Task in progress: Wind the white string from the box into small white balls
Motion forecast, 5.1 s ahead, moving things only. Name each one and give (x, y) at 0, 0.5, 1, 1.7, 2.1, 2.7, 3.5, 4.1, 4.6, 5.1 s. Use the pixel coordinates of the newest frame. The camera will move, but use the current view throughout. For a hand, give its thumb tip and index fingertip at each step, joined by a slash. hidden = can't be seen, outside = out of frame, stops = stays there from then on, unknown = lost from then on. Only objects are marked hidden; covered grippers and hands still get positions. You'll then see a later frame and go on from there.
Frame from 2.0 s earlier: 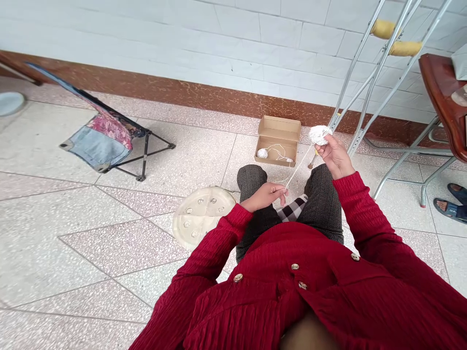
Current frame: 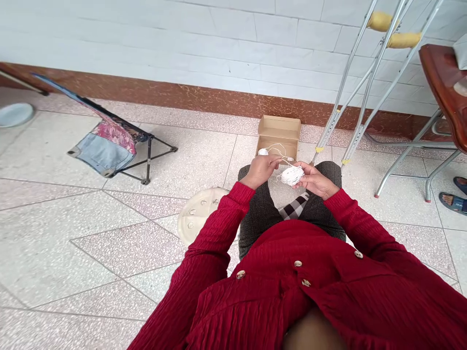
white ball of string: (292, 175) (290, 179) (315, 148) (307, 134) (311, 131) (315, 118) (297, 120) (297, 117) (306, 117) (311, 118)
left hand: (280, 161)/(281, 168) (277, 164)/(282, 170) (280, 173)/(280, 183) (304, 160)/(307, 169) (294, 168)/(297, 176) (286, 170)/(287, 176) (299, 136)/(300, 129) (298, 144)/(299, 148) (295, 157)/(296, 159) (287, 159)/(288, 162)
right hand: (298, 180)/(294, 169) (295, 181)/(290, 172) (313, 155)/(316, 144) (306, 143)/(313, 128) (312, 136)/(318, 123) (321, 124)/(326, 110) (302, 125)/(304, 110) (303, 120)/(304, 110) (311, 118)/(309, 111) (315, 120)/(313, 113)

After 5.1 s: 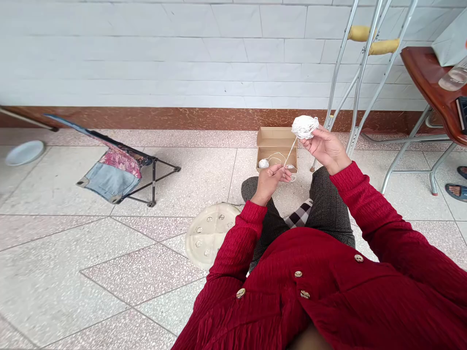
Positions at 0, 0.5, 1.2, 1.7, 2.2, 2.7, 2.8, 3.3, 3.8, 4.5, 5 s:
white ball of string: (305, 127) (319, 164) (303, 139) (307, 186) (321, 149) (297, 166) (293, 179) (305, 147) (297, 192) (295, 206) (301, 193)
left hand: (287, 167)/(288, 170) (277, 164)/(279, 169) (291, 172)/(292, 180) (260, 148)/(264, 153) (278, 167)/(279, 170) (288, 179)/(286, 189) (281, 172)/(280, 181) (300, 183)/(297, 194) (292, 184)/(291, 194) (293, 199)/(292, 205) (291, 191)/(294, 197)
right hand: (309, 129)/(306, 122) (322, 164)/(308, 159) (307, 141)/(301, 132) (311, 186)/(298, 180) (323, 150)/(318, 141) (298, 171)/(298, 162) (297, 182)/(294, 172) (307, 150)/(307, 143) (303, 196)/(298, 185) (298, 210)/(293, 201) (305, 196)/(300, 188)

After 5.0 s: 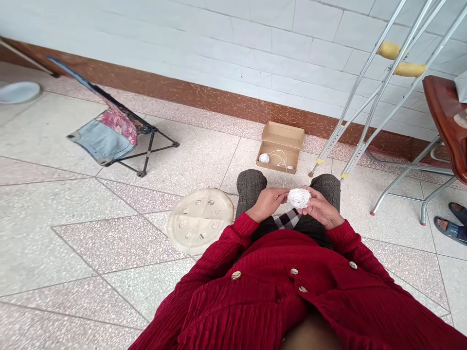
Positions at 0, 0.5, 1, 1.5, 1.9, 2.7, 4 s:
white ball of string: (298, 198) (297, 186) (298, 197) (299, 189) (302, 207) (335, 163) (351, 133)
left hand: (288, 194)/(289, 201) (291, 202)/(289, 206) (287, 193)/(288, 199) (293, 200)/(293, 203) (287, 190)/(292, 192) (282, 184)/(284, 183) (304, 174)/(301, 162)
right hand: (302, 203)/(298, 194) (296, 193)/(300, 183) (304, 201)/(299, 192) (299, 193)/(301, 185) (308, 211)/(300, 200) (337, 170)/(335, 160) (354, 143)/(357, 131)

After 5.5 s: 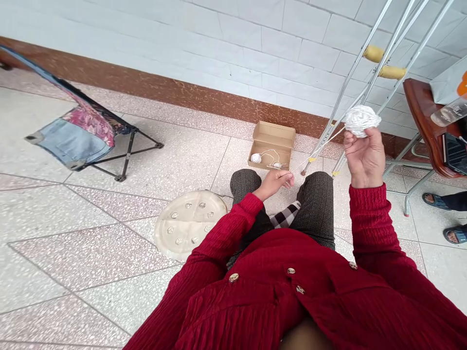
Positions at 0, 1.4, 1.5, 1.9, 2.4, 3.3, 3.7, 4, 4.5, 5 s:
white ball of string: (361, 121) (345, 117) (348, 117) (354, 110) (350, 121) (291, 189) (298, 166) (285, 192) (305, 158) (300, 193)
left hand: (295, 174)/(293, 183) (290, 177)/(292, 181) (289, 181)/(289, 185) (281, 177)/(282, 183) (281, 183)/(278, 192) (271, 160)/(272, 166) (292, 191)/(286, 200) (286, 183)/(284, 188) (291, 199)/(285, 209) (287, 191)/(285, 199)
right hand: (364, 128)/(368, 127) (350, 118)/(350, 118) (352, 118)/(353, 118) (357, 114)/(360, 113) (352, 122)/(353, 122) (295, 196)/(289, 182) (297, 168)/(302, 164) (290, 193)/(288, 184) (308, 166)/(309, 157) (304, 197)/(299, 184)

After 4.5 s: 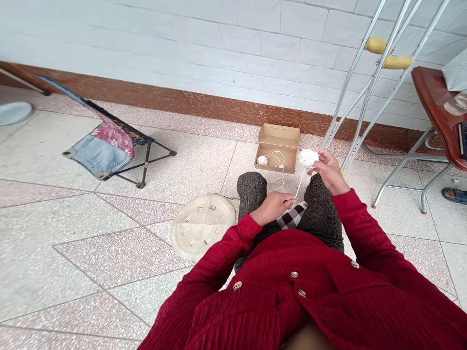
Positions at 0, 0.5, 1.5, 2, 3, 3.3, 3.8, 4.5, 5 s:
white ball of string: (308, 157) (303, 193) (305, 191) (302, 198) (298, 209) (307, 197) (320, 156) (295, 196) (304, 179)
left hand: (296, 199)/(290, 209) (291, 191)/(290, 199) (296, 202)/(296, 206) (282, 186)/(285, 185) (276, 184)/(276, 188) (272, 180)/(275, 180) (288, 204)/(293, 203) (279, 175)/(280, 176) (284, 180)/(283, 191)
right hand: (310, 165)/(312, 156) (308, 197)/(303, 184) (310, 198)/(305, 181) (305, 207)/(300, 188) (301, 220)/(298, 201) (306, 206)/(306, 192) (317, 161)/(319, 147) (297, 202)/(293, 190) (303, 185)/(301, 174)

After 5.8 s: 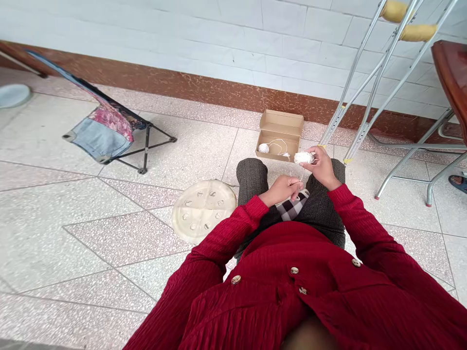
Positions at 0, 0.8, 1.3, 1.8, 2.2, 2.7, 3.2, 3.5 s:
white ball of string: (304, 157) (314, 149) (298, 188) (304, 164) (293, 194) (301, 177) (305, 178) (300, 172)
left hand: (303, 183)/(299, 193) (299, 184)/(297, 190) (289, 170)/(285, 180) (299, 200)/(293, 210) (287, 176)/(284, 186) (294, 193)/(289, 201) (291, 189)/(287, 200) (295, 198)/(288, 206)
right hand: (300, 165)/(304, 155) (315, 151)/(314, 144) (303, 193)/(297, 182) (303, 171)/(306, 162) (299, 197)/(294, 186) (300, 183)/(303, 173) (311, 181)/(307, 165) (299, 179)/(302, 168)

